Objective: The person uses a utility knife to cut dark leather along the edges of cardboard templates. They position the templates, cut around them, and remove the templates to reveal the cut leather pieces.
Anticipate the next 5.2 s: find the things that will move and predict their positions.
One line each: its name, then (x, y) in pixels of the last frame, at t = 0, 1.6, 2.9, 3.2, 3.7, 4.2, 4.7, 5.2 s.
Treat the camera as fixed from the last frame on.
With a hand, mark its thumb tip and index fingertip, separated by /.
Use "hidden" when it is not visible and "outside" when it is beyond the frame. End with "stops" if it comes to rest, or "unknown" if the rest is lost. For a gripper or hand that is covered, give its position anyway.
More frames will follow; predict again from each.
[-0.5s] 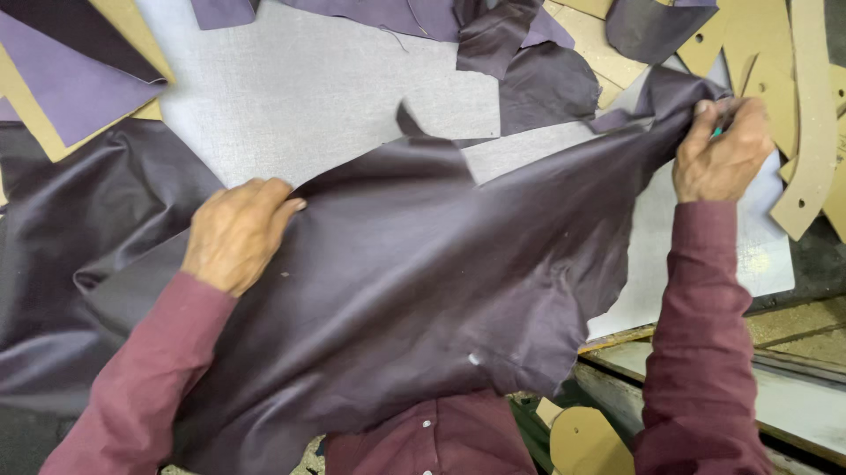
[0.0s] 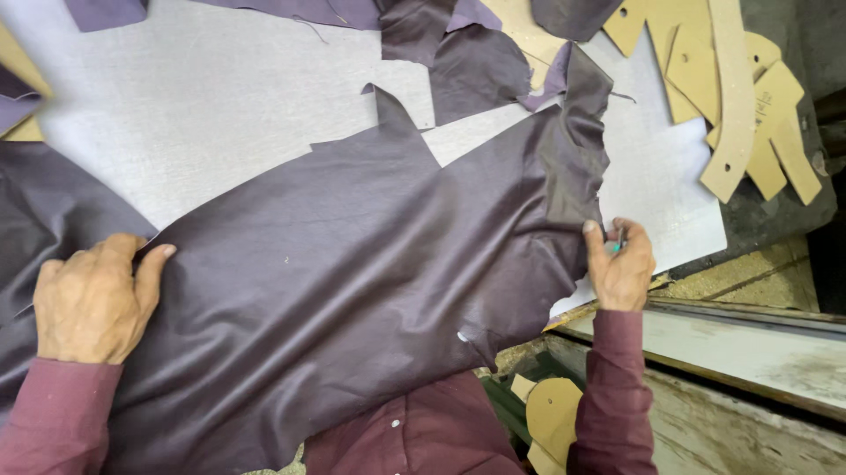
large dark leather hide: (317, 277) (361, 293) (353, 277) (332, 284) stops
teal utility knife: (617, 243) (691, 193) (592, 130) outside outside outside (513, 202) (577, 228)
long curved cardboard template: hidden hidden outside outside outside outside (456, 253) (491, 98)
left hand: (174, 249)/(139, 255) (95, 196)/(96, 188) (548, 327)/(577, 294) (448, 219)/(417, 163) (444, 224)/(409, 170) (442, 217)/(408, 163) (218, 345)/(161, 324) (291, 376)/(245, 349)
right hand: (591, 219)/(620, 216) (665, 178)/(686, 181) (574, 122)/(589, 92) outside outside outside (478, 209)/(476, 194) (545, 184)/(532, 167)

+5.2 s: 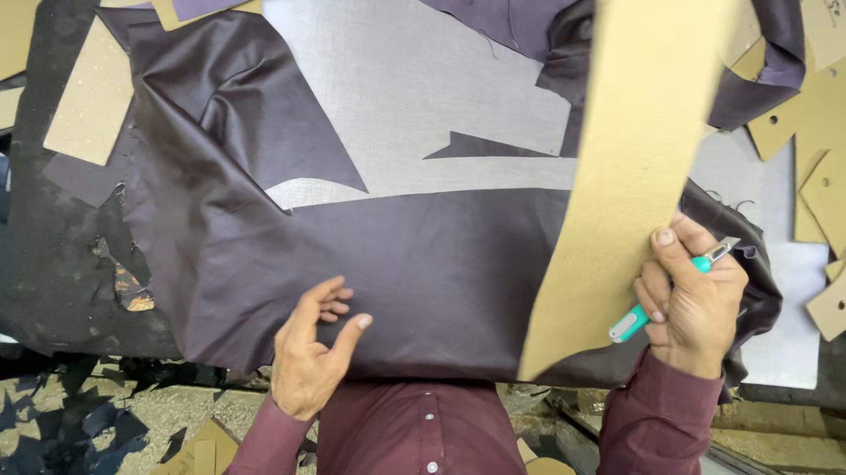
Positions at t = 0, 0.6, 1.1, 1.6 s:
teal utility knife: (671, 290) (467, 391) (607, 294) (659, 263)
long curved cardboard template: (641, 139) (401, 289) (430, 261) (465, 241)
left hand: (357, 315)/(332, 275) (325, 341)/(296, 275) (363, 322)/(365, 257) (408, 296)/(399, 208)
right hand: (654, 238)/(645, 220) (442, 333)/(437, 324) (598, 279)/(619, 265) (653, 264)/(717, 237)

